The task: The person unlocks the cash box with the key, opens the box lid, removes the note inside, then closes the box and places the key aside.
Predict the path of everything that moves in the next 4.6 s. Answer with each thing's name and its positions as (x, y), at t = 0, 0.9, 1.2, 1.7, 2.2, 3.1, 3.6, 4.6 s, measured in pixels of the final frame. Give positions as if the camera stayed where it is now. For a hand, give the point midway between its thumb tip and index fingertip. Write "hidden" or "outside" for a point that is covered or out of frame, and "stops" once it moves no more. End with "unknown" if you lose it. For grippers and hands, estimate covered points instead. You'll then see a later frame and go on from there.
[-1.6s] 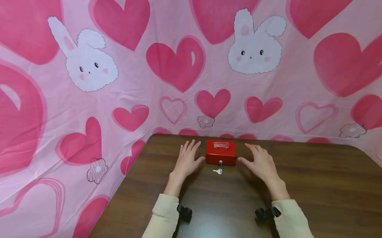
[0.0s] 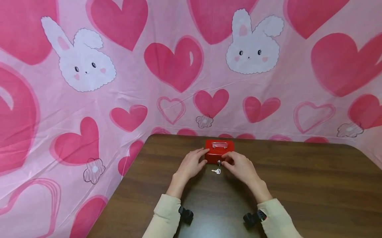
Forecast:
right hand: (223, 162) (219, 168) (220, 168) (220, 169) (220, 170) (230, 158) (236, 155) (234, 159)

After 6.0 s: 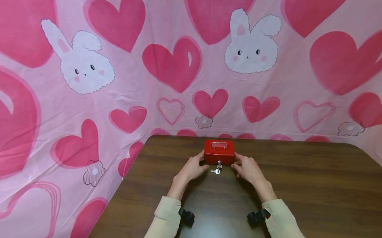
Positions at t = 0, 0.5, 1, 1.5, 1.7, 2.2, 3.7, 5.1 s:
left hand: (207, 158) (206, 156) (206, 152) (206, 147) (205, 145) (205, 143) (205, 156) (205, 157)
right hand: (234, 160) (234, 157) (234, 154) (234, 150) (234, 148) (233, 142) (230, 153) (230, 156)

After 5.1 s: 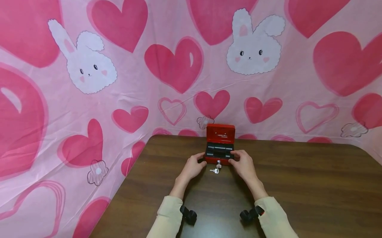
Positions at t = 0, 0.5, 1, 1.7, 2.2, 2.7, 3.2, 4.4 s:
black plastic coin tray: (220, 151) (220, 150) (221, 149) (232, 148) (242, 147) (250, 147) stops
right hand: (231, 157) (230, 155) (233, 154) (246, 152) (257, 152) (266, 151) (264, 153) (263, 156)

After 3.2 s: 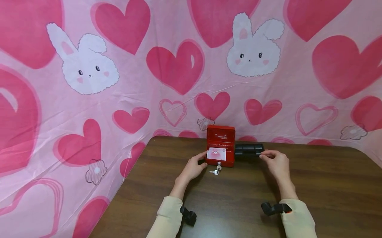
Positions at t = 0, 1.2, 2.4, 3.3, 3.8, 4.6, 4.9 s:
right hand: (264, 155) (262, 158) (232, 153) (224, 155) (221, 154) (224, 151) (227, 150)

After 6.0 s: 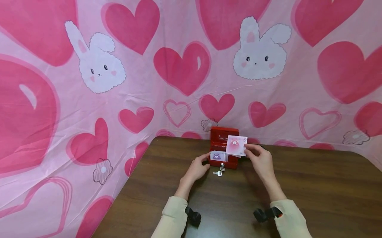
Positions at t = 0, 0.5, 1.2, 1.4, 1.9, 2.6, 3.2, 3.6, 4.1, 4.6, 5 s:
pink folded banknote: (236, 146) (243, 149) (248, 155) (249, 156) (250, 164) (252, 168) stops
right hand: (246, 148) (253, 150) (258, 153) (259, 155) (257, 161) (259, 168) (259, 168) (257, 163) (252, 160) (245, 160) (239, 158)

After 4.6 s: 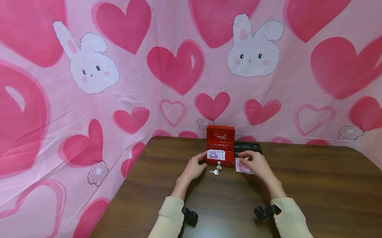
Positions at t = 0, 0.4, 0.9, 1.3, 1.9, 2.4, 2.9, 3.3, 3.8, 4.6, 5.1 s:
purple folded banknote: (215, 155) (215, 155) (215, 155) (215, 155) (214, 155) (213, 154) (213, 154) (214, 150) (220, 149) (230, 151) (235, 151)
right hand: (241, 158) (235, 156) (227, 154) (223, 154) (220, 156) (217, 156) (218, 154) (219, 151) (227, 150) (238, 151) (242, 152)

